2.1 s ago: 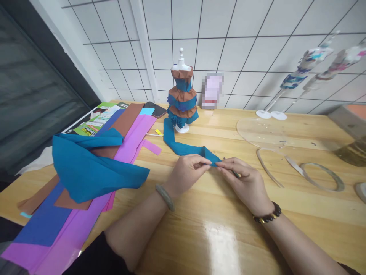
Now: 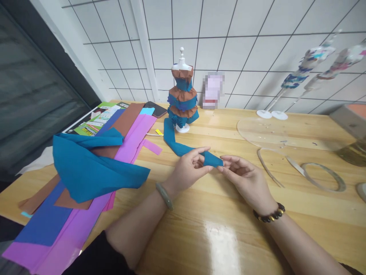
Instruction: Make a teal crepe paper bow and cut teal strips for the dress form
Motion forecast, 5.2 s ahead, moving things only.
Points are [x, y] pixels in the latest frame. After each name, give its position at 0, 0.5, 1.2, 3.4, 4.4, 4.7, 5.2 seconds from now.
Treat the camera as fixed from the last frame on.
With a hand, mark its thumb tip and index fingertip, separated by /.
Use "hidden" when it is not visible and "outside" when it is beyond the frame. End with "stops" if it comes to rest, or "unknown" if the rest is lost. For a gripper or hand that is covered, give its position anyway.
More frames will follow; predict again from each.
left hand: [213, 169]/[210, 148] [212, 167]/[213, 152] [212, 167]/[216, 163] [215, 169]/[212, 150] [211, 167]/[213, 159] [211, 166]/[214, 163] [212, 167]/[215, 163]
right hand: [220, 169]/[220, 159] [219, 170]/[217, 163] [220, 169]/[216, 166] [218, 169]/[220, 163] [219, 169]/[217, 164] [220, 169]/[216, 166] [220, 169]/[218, 162]

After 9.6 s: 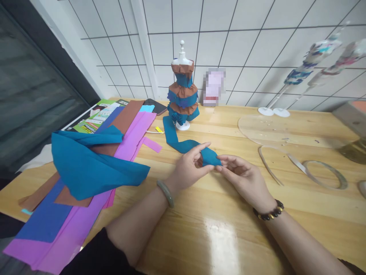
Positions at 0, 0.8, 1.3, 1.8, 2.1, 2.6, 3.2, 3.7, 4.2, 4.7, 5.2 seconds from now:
left hand: [215, 167]/[210, 143] [212, 165]/[210, 145] [211, 164]/[215, 159] [211, 163]/[213, 164] [212, 164]/[212, 162] [214, 165]/[214, 161] [214, 164]/[213, 162] [213, 165]/[213, 151] [214, 167]/[211, 144] stops

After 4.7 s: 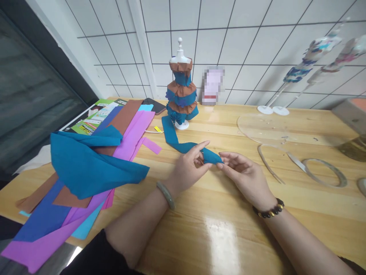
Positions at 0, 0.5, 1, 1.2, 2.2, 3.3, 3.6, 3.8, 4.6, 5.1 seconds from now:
left hand: [210, 165]/[209, 141] [211, 164]/[209, 141] [211, 165]/[212, 142] [212, 165]/[212, 142] [211, 162]/[217, 159] [211, 162]/[213, 162] stops

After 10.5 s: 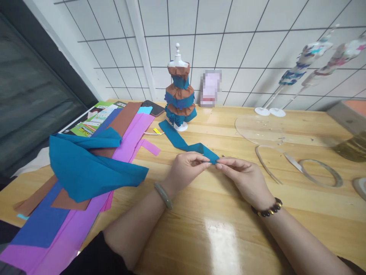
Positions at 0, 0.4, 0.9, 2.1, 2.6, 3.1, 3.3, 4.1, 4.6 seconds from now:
left hand: [211, 165]/[211, 162] [212, 165]/[211, 161] [212, 167]/[209, 147] [208, 165]/[205, 144] [210, 165]/[213, 161] [209, 165]/[212, 159] [209, 164]/[212, 161] [208, 165]/[212, 164] [209, 165]/[210, 164]

